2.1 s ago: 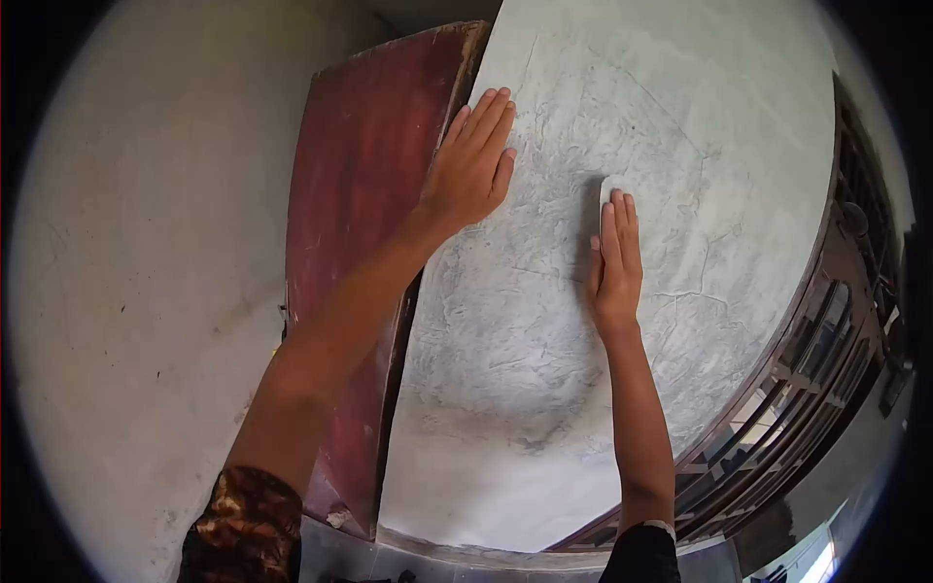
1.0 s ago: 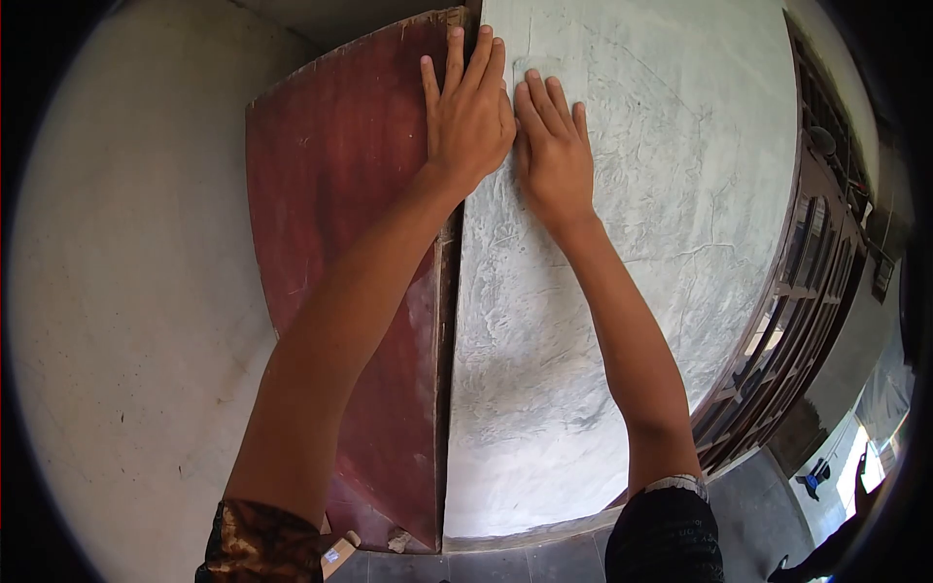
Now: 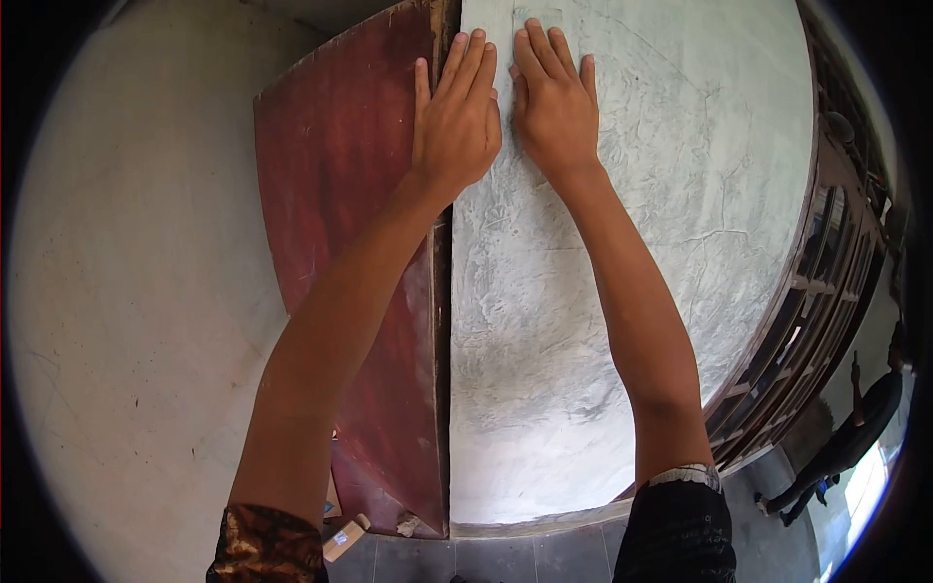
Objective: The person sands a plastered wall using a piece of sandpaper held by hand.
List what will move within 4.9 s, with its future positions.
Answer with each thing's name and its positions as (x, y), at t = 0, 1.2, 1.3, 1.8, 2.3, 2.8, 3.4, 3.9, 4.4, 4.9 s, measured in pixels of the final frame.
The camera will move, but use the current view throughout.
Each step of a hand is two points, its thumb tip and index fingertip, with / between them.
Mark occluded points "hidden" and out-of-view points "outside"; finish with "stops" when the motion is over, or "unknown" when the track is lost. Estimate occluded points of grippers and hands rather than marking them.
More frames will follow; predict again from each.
pale green piece of sandpaper: (539, 38) (544, 81) (545, 127) (541, 67) (536, 56) (538, 123) (538, 52) (539, 82) (535, 107) (535, 47)
right hand: (517, 69)/(520, 35) (522, 115)/(524, 76) (523, 164)/(525, 123) (519, 102)/(521, 63) (515, 89)/(517, 53) (516, 155)/(519, 117) (514, 90)/(519, 52) (514, 122)/(518, 79) (515, 150)/(516, 109) (514, 82)/(513, 43)

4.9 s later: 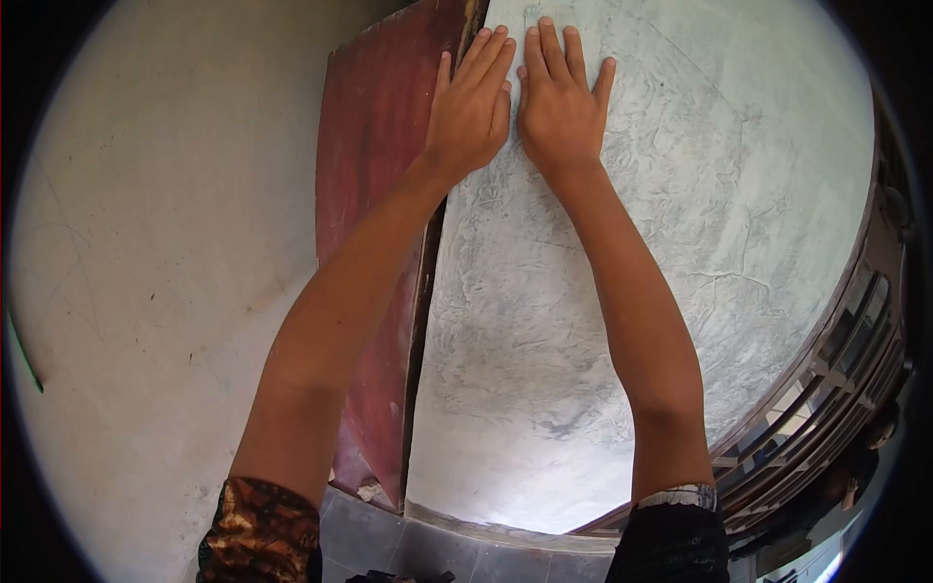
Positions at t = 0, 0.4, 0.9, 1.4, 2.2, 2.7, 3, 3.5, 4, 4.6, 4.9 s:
pale green piece of sandpaper: (553, 38) (554, 46) (546, 103) (549, 83) (553, 43) (553, 71) (550, 41) (537, 112) (554, 64) (539, 117) (550, 95)
right hand: (528, 69)/(531, 32) (530, 80)/(533, 43) (520, 143)/(526, 101) (521, 117)/(530, 79) (527, 75)/(534, 39) (522, 102)/(532, 66) (524, 70)/(530, 31) (514, 143)/(522, 102) (525, 98)/(538, 61) (518, 147)/(524, 106) (520, 136)/(531, 95)

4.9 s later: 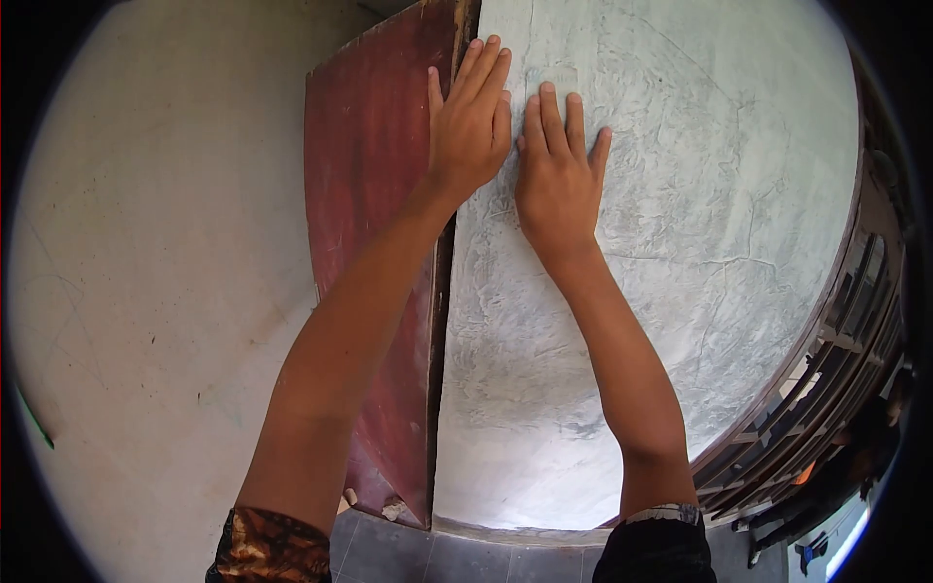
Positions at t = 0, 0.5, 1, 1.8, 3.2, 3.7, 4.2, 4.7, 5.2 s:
pale green piece of sandpaper: (553, 99) (551, 91) (556, 51) (552, 105) (552, 44) (552, 91) (548, 89) (556, 50) (552, 117)
right hand: (525, 144)/(533, 100) (528, 128)/(534, 90) (533, 89)/(539, 50) (531, 145)/(535, 102) (526, 77)/(531, 41) (522, 131)/(532, 93) (520, 135)/(528, 96) (529, 90)/(538, 56) (525, 152)/(531, 116)

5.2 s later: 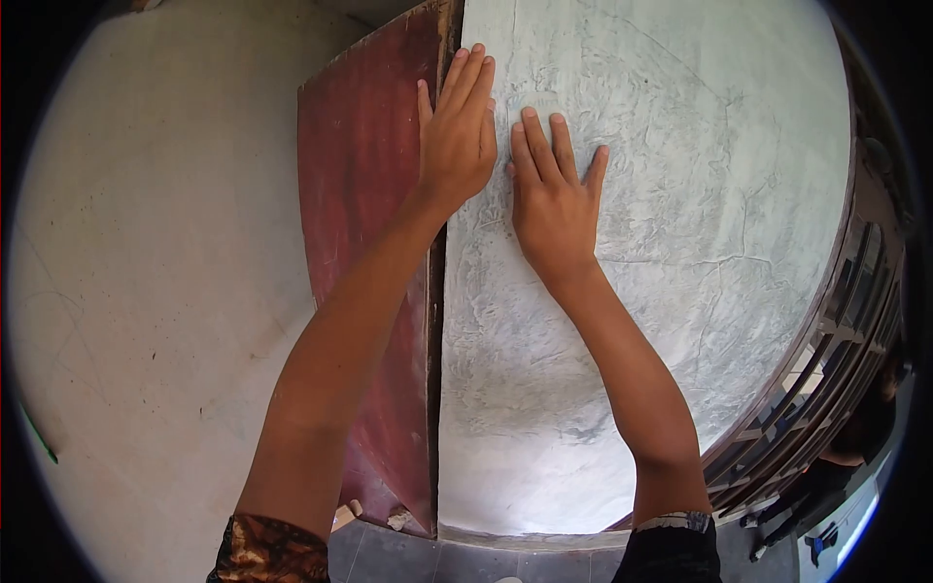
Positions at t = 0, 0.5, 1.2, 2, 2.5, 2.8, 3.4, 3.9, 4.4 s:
pale green piece of sandpaper: (538, 124) (542, 52) (539, 47) (542, 43) (535, 121) (538, 57) (540, 81) (537, 44) (534, 120)
right hand: (512, 161)/(517, 124) (518, 96)/(524, 61) (512, 88)/(518, 49) (513, 81)/(521, 42) (507, 160)/(513, 118) (510, 102)/(515, 61) (512, 113)/(518, 73) (512, 95)/(517, 55) (506, 151)/(513, 110)

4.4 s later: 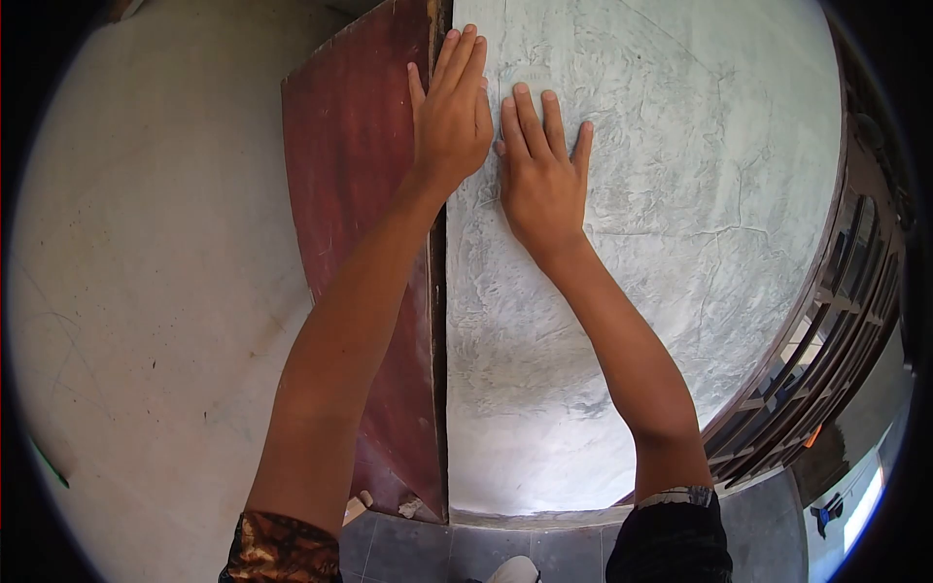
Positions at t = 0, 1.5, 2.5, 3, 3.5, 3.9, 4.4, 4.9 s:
pale green piece of sandpaper: (529, 98) (533, 101) (537, 85) (539, 77) (532, 79) (534, 50) (532, 33) (530, 117)

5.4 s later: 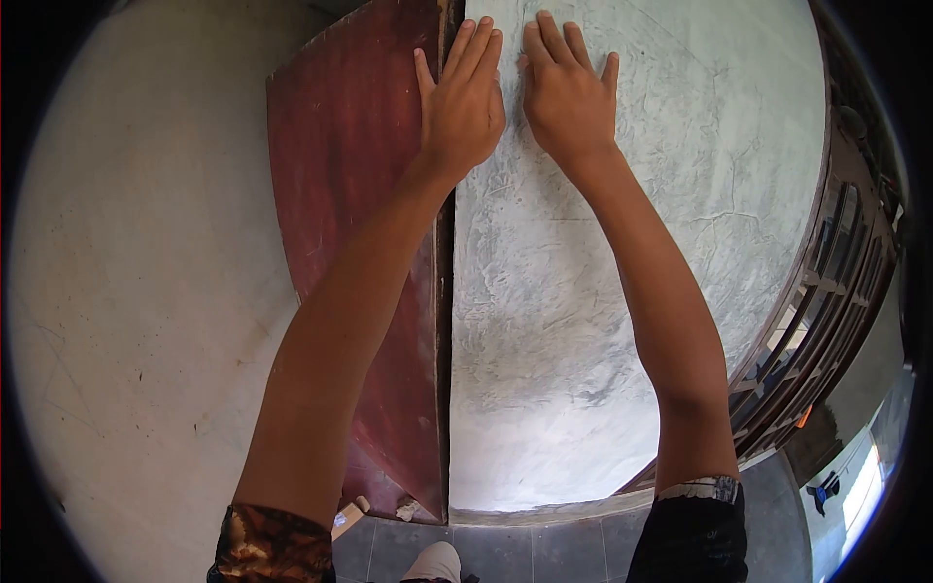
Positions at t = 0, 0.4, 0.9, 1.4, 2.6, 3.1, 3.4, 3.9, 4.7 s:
pale green piece of sandpaper: (551, 31) (549, 20) (542, 94) (543, 65) (553, 26) (543, 83) (548, 26) (545, 89) (536, 108)
right hand: (528, 76)/(533, 41) (524, 58)/(529, 23) (519, 120)/(523, 80) (521, 98)/(526, 59) (526, 61)/(530, 25) (518, 121)/(520, 83) (522, 65)/(527, 30) (520, 116)/(526, 78) (515, 131)/(519, 93)

